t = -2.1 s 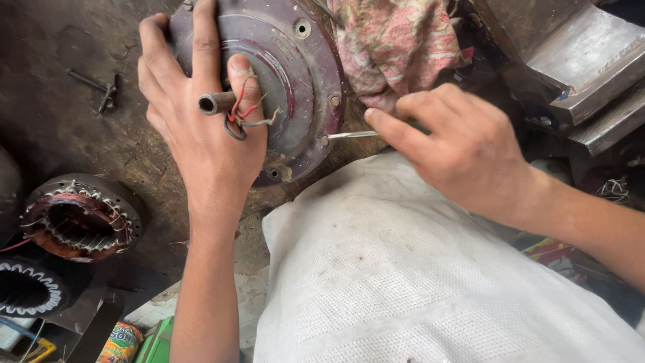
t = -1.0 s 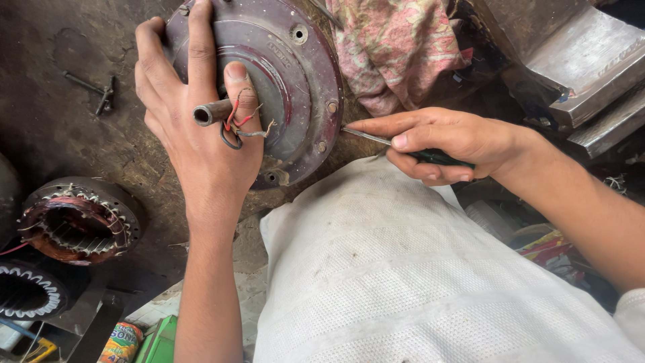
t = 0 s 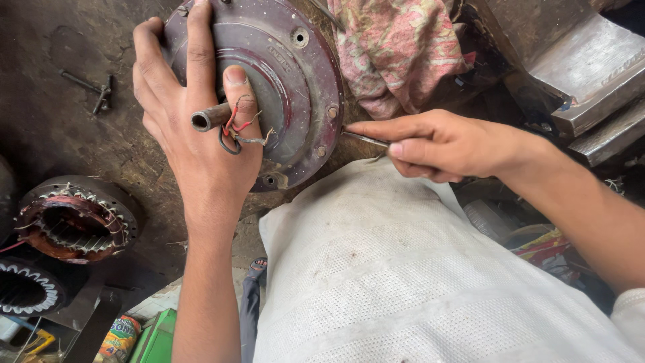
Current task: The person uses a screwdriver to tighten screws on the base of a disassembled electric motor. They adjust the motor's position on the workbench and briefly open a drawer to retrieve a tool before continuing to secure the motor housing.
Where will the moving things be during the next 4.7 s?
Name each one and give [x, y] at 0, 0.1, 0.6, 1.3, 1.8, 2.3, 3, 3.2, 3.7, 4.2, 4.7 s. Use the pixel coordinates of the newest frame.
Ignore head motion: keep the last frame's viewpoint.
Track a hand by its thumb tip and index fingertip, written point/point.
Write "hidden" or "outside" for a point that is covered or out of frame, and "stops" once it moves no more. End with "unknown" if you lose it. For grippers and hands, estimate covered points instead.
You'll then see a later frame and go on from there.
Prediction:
round purple motor housing with shaft and wires: [250, 96] [250, 94] [249, 90] [251, 85] [250, 88] [256, 89] [241, 123] [238, 121] [231, 123] stops
small green-handled screwdriver: [408, 151] [408, 138] [411, 129] [436, 106] [390, 134] [398, 109] [377, 142] [354, 168] [348, 163] [355, 164] [370, 155]
left hand: [230, 71]/[201, 18] [230, 68]/[201, 19] [231, 67]/[197, 17] [231, 75]/[194, 23] [234, 74]/[195, 21] [238, 81]/[198, 6] [231, 93]/[200, 33] [228, 103]/[195, 45] [218, 107]/[188, 43] [223, 120]/[188, 44] [221, 113]/[191, 43]
right hand: [389, 157]/[344, 123] [396, 149]/[345, 126] [389, 138]/[390, 126] [391, 107]/[388, 100] [348, 122]/[353, 110] [348, 130]/[350, 118] [342, 160]/[339, 148] [330, 164]/[333, 149] [317, 166]/[329, 153] [320, 155]/[331, 152] [328, 167]/[331, 161]

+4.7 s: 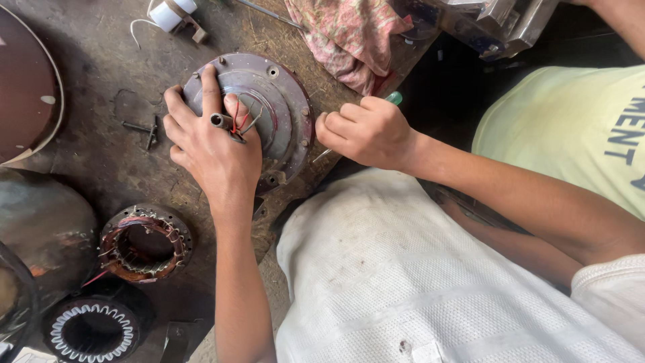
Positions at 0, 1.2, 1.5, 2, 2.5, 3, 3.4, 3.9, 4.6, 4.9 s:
small green-handled screwdriver: [359, 113] [356, 129] [348, 135] [380, 148] [376, 160] [374, 162] [372, 157] stops
left hand: [237, 118]/[206, 69] [239, 114]/[209, 65] [235, 122]/[208, 71] [249, 120]/[173, 93] [317, 169]/[219, 154] [323, 166]/[219, 148] [320, 161]/[204, 144] stops
right hand: [330, 136]/[330, 128] [319, 128]/[328, 135] [321, 133]/[332, 129] [373, 160]/[353, 144] [373, 168]/[346, 155] [369, 172]/[344, 157] [368, 167]/[341, 155] [368, 168]/[342, 154] [384, 172]/[354, 161] [360, 157]/[339, 159]

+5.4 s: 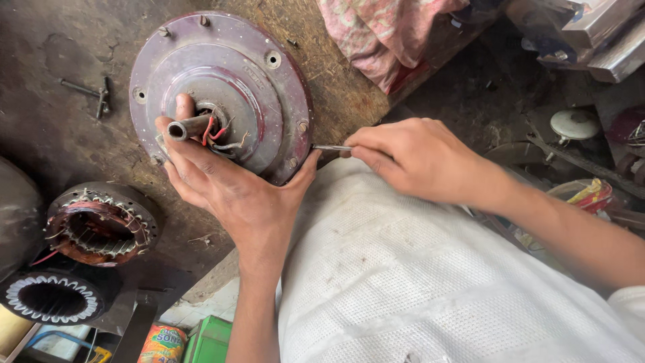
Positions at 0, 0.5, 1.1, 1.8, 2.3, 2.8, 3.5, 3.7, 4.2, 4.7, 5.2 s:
small green-handled screwdriver: [378, 150] [380, 150] [379, 151] [381, 147] [384, 127] [392, 120] [358, 126] [347, 139] [348, 146] [351, 146] [355, 143]
left hand: [319, 156]/[164, 136] [316, 153]/[169, 138] [318, 153]/[165, 139] [320, 148]/[163, 138] [321, 144]/[173, 141] [325, 143]/[175, 134] [95, 183]/[95, 119] [81, 131]/[99, 80] [86, 135]/[94, 85] [88, 137]/[99, 104] [77, 159]/[142, 189]
right hand: [351, 153]/[345, 141] [355, 152]/[336, 133] [362, 155]/[329, 142] [349, 154]/[328, 137] [352, 142]/[336, 119] [356, 134]/[341, 113] [321, 133]/[326, 131] [316, 137]/[322, 127] [315, 135]/[328, 132] [320, 136]/[332, 129] [328, 133]/[338, 129]

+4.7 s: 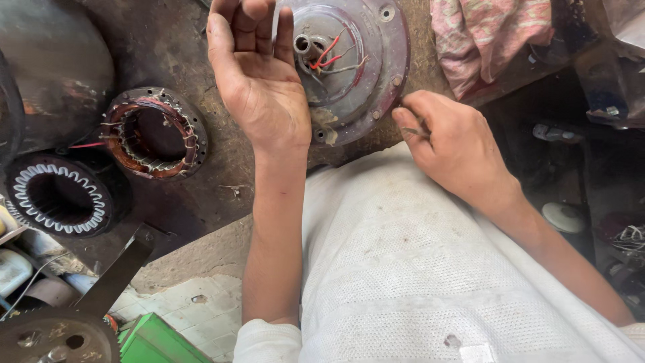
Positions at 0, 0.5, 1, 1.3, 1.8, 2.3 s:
small green-handled screwdriver: [423, 132] [428, 131] [430, 130] [447, 126] [452, 117] [453, 110]
left hand: [213, 31]/[238, 7] [190, 49]/[231, 101] [221, 67]/[237, 117] [192, 47]/[229, 94] [165, 49]/[208, 92] [165, 64]/[203, 92]
right hand: [397, 116]/[410, 113] [404, 116]/[414, 115] [407, 114]/[414, 107] [415, 111]/[421, 109] [416, 113]/[420, 105] [412, 115]/[426, 94]

